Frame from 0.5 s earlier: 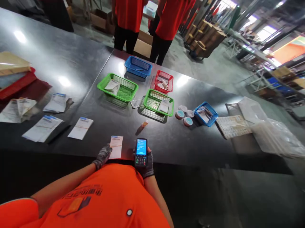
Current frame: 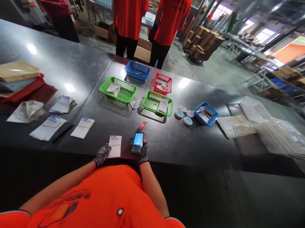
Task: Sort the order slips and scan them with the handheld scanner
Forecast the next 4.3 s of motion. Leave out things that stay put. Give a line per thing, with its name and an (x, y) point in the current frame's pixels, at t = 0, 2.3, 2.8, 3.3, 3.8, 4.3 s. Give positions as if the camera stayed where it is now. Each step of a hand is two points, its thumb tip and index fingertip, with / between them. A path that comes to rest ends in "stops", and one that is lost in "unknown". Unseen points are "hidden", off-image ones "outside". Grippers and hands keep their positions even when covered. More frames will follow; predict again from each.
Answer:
black handheld scanner: (138, 143) (124, 141) (102, 147) (63, 158) (29, 180) outside
rubber-banded bundle of order slips: (115, 146) (99, 137) (94, 126) (67, 134) (18, 147) outside
left hand: (111, 146)/(113, 146) (97, 137)/(98, 137) (91, 125)/(93, 126) (61, 134)/(71, 132) (9, 147)/(27, 143) outside
right hand: (142, 137)/(136, 138) (132, 137)/(127, 134) (112, 141)/(103, 139) (68, 146)/(74, 145) (51, 160)/(40, 163) outside

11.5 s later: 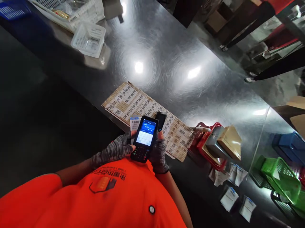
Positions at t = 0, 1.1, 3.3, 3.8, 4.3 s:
black handheld scanner: (144, 139) (139, 118) (137, 119) (186, 215) hidden
rubber-banded bundle of order slips: (135, 127) (125, 125) (128, 126) (158, 165) (190, 206)
left hand: (138, 148)/(144, 130) (128, 123)/(131, 125) (132, 128)/(135, 128) unknown
right hand: (155, 129)/(144, 128) (147, 115)/(135, 119) (146, 116)/(135, 120) (183, 195)/(176, 179) unknown

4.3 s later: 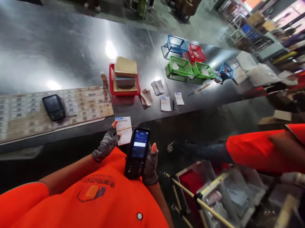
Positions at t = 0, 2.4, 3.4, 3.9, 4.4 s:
black handheld scanner: hidden (168, 108) (154, 112) stops
rubber-banded bundle of order slips: (124, 130) (155, 92) (151, 90) (161, 87) (164, 92)
black pen: (173, 104) (173, 104) (173, 104) (172, 103) (188, 93)
left hand: (124, 134)/(118, 121) (156, 95)/(153, 93) (151, 92)/(149, 89) (161, 87)/(159, 84) (164, 92)/(163, 90)

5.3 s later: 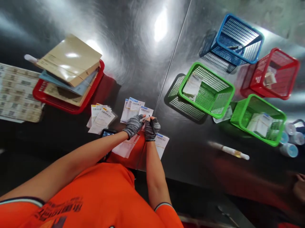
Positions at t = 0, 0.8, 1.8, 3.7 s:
black pen: (152, 127) (152, 126) (152, 127) (160, 130)
right hand: (149, 118)/(148, 118) (150, 117)/(147, 118) (149, 118)/(147, 121) (159, 120)/(159, 118)

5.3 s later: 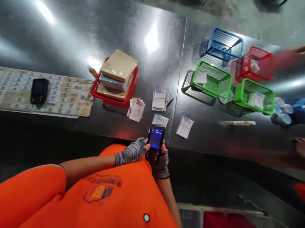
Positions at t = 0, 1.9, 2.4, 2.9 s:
black handheld scanner: (155, 144) (178, 163) (163, 141) (167, 151)
left hand: (150, 144)/(153, 143) (143, 111)/(137, 102) (149, 133)/(148, 126) (151, 130)/(150, 124)
right hand: (162, 144)/(157, 140) (187, 158)/(172, 154) (166, 132)/(159, 133) (172, 140)/(161, 143)

